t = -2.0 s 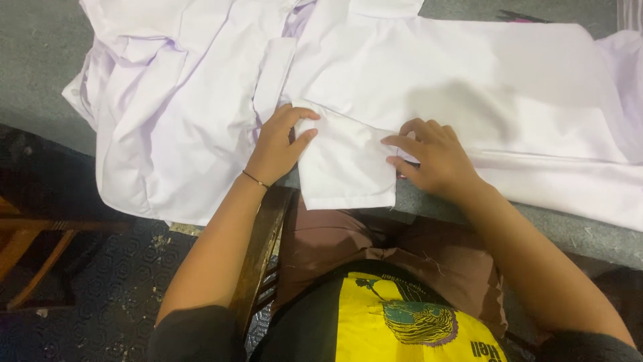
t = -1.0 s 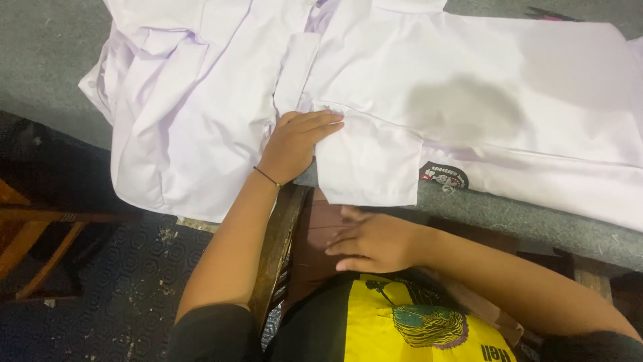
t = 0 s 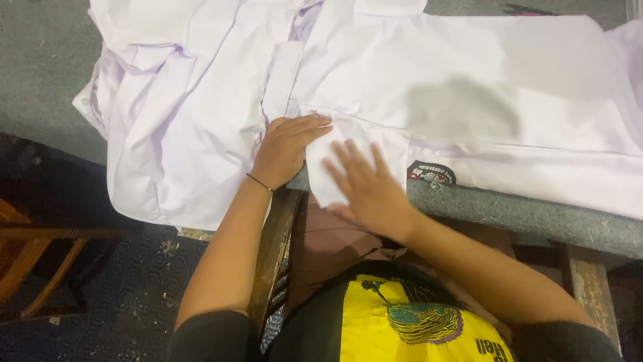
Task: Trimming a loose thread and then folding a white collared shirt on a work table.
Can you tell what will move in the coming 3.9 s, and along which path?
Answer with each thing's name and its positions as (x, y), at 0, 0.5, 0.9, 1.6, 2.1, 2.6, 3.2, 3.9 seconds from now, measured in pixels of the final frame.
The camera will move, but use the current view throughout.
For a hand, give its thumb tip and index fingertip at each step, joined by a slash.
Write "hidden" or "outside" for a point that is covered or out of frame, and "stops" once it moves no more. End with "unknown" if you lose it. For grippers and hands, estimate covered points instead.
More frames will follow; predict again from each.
left hand: (308, 132)/(332, 129) (306, 131)/(332, 129) (307, 130)/(334, 129) (366, 218)/(379, 147) (353, 163)/(361, 159) (347, 162)/(354, 164) (353, 161)/(353, 164) (355, 159)/(350, 164)
right hand: (329, 209)/(324, 163) (335, 220)/(322, 201) (356, 260)/(349, 248) (404, 168)/(402, 163) (381, 169)/(376, 144) (400, 140)/(392, 151) (399, 130)/(385, 144) (408, 142)/(402, 153)

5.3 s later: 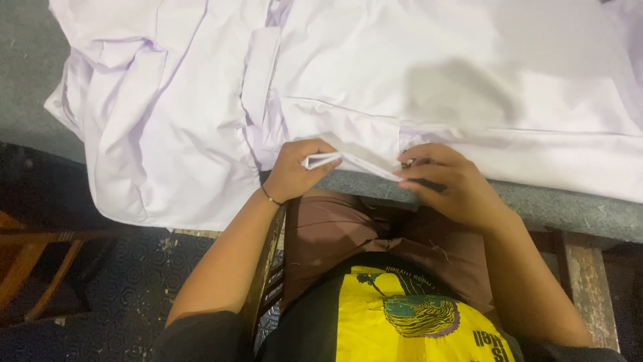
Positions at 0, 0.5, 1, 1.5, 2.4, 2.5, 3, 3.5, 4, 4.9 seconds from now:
white collared shirt with black badge: (440, 99) (450, 87) (451, 92) (448, 91) (454, 88) stops
left hand: (339, 162)/(340, 161) (348, 114)/(351, 101) (347, 28)/(368, 15) (364, 10)/outside (390, 120)/(390, 88) (355, 115)/(348, 77) (335, 126)/(324, 88) (332, 129)/(322, 90) (332, 131)/(319, 90) (336, 136)/(323, 96)
right hand: (405, 189)/(399, 174) (481, 145)/(480, 117) (602, 133)/(617, 140) (620, 129)/(638, 147) (581, 106)/(582, 99) (471, 97)/(468, 91) (354, 46)/(351, 36) (376, 16)/(377, 20) (398, 150)/(398, 110) (397, 179)/(388, 145)

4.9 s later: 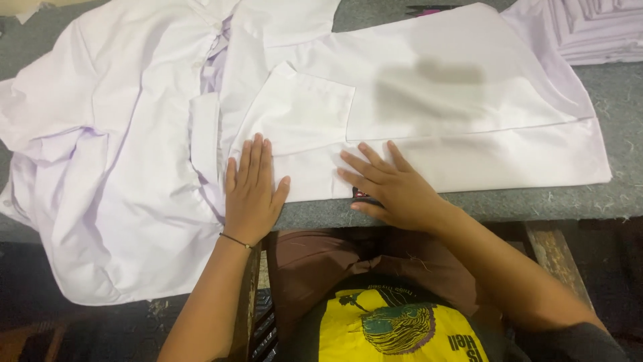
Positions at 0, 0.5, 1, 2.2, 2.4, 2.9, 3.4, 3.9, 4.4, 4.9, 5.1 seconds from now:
white collared shirt with black badge: (392, 109) (392, 109) (392, 109) (392, 109) (392, 109) (392, 109) (399, 109) (400, 115) (402, 128) stops
left hand: (287, 178)/(267, 142) (287, 178)/(269, 142) (287, 178)/(269, 143) (442, 216)/(416, 170) (483, 257)/(467, 220) (350, 190)/(348, 154) (253, 217)/(265, 189) (234, 208)/(255, 195) (225, 220)/(250, 207) (230, 225)/(251, 208) (254, 204)/(273, 189)
right hand: (353, 208)/(338, 177) (354, 213)/(338, 179) (378, 186)/(369, 154) (441, 176)/(435, 155) (457, 169)/(441, 151) (490, 163)/(496, 125) (595, 147)/(617, 145) (601, 148)/(617, 164) (592, 168)/(602, 179) (602, 141)/(616, 159) (574, 73)/(583, 76)

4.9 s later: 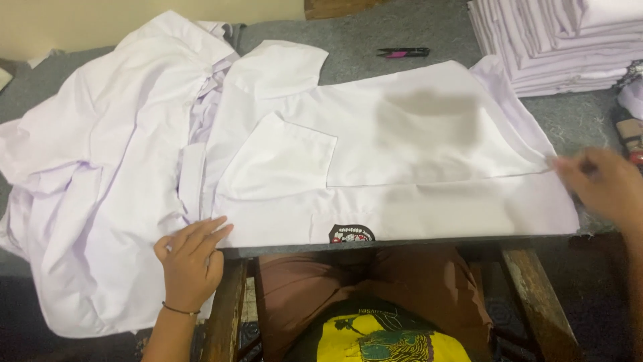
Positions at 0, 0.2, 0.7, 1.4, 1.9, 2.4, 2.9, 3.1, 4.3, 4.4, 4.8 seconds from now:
left hand: (210, 246)/(230, 229) (232, 224)/(250, 211) (270, 193)/(273, 172) (288, 186)/(291, 164) (295, 182)/(293, 167) (291, 183)/(288, 164) (265, 182)/(264, 157) (279, 188)/(281, 171) (232, 174)/(234, 160) (233, 179)/(238, 164) (286, 182)/(273, 152)
right hand: (555, 160)/(571, 176) (519, 101)/(531, 103) (532, 73)/(545, 93) (462, 112)/(460, 113) (414, 179)/(401, 171) (381, 170)/(378, 153) (322, 146)/(325, 116) (297, 130)/(309, 120) (289, 215)/(282, 209) (298, 216)/(294, 210) (311, 195)/(305, 191)

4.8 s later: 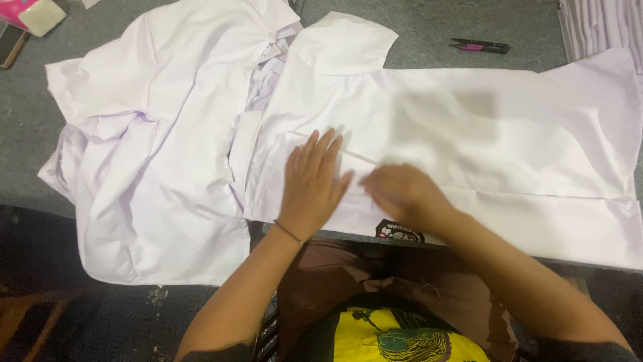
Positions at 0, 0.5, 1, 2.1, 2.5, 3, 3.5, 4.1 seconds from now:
left hand: (347, 172)/(340, 139) (359, 185)/(332, 143) (358, 183)/(333, 143) (357, 185)/(335, 146) (359, 185)/(335, 146) (364, 185)/(351, 145) (402, 200)/(391, 157) (292, 177)/(271, 155)
right hand: (370, 190)/(364, 185) (348, 149)/(346, 140) (366, 139)/(365, 140) (345, 149)/(346, 146) (358, 140)/(358, 139) (424, 209)/(422, 197) (533, 206)/(542, 171) (618, 198)/(642, 208)

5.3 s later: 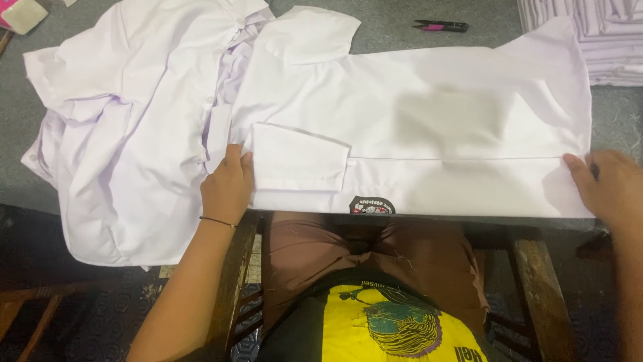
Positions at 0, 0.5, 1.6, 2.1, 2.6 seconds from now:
left hand: (246, 159)/(238, 157) (246, 159)/(238, 159) (233, 196)/(224, 190) (229, 187)/(220, 192) (242, 90)/(237, 86)
right hand: (569, 159)/(593, 182) (576, 157)/(594, 176) (578, 178)/(597, 193) (571, 180)/(589, 196) (574, 77)/(571, 67)

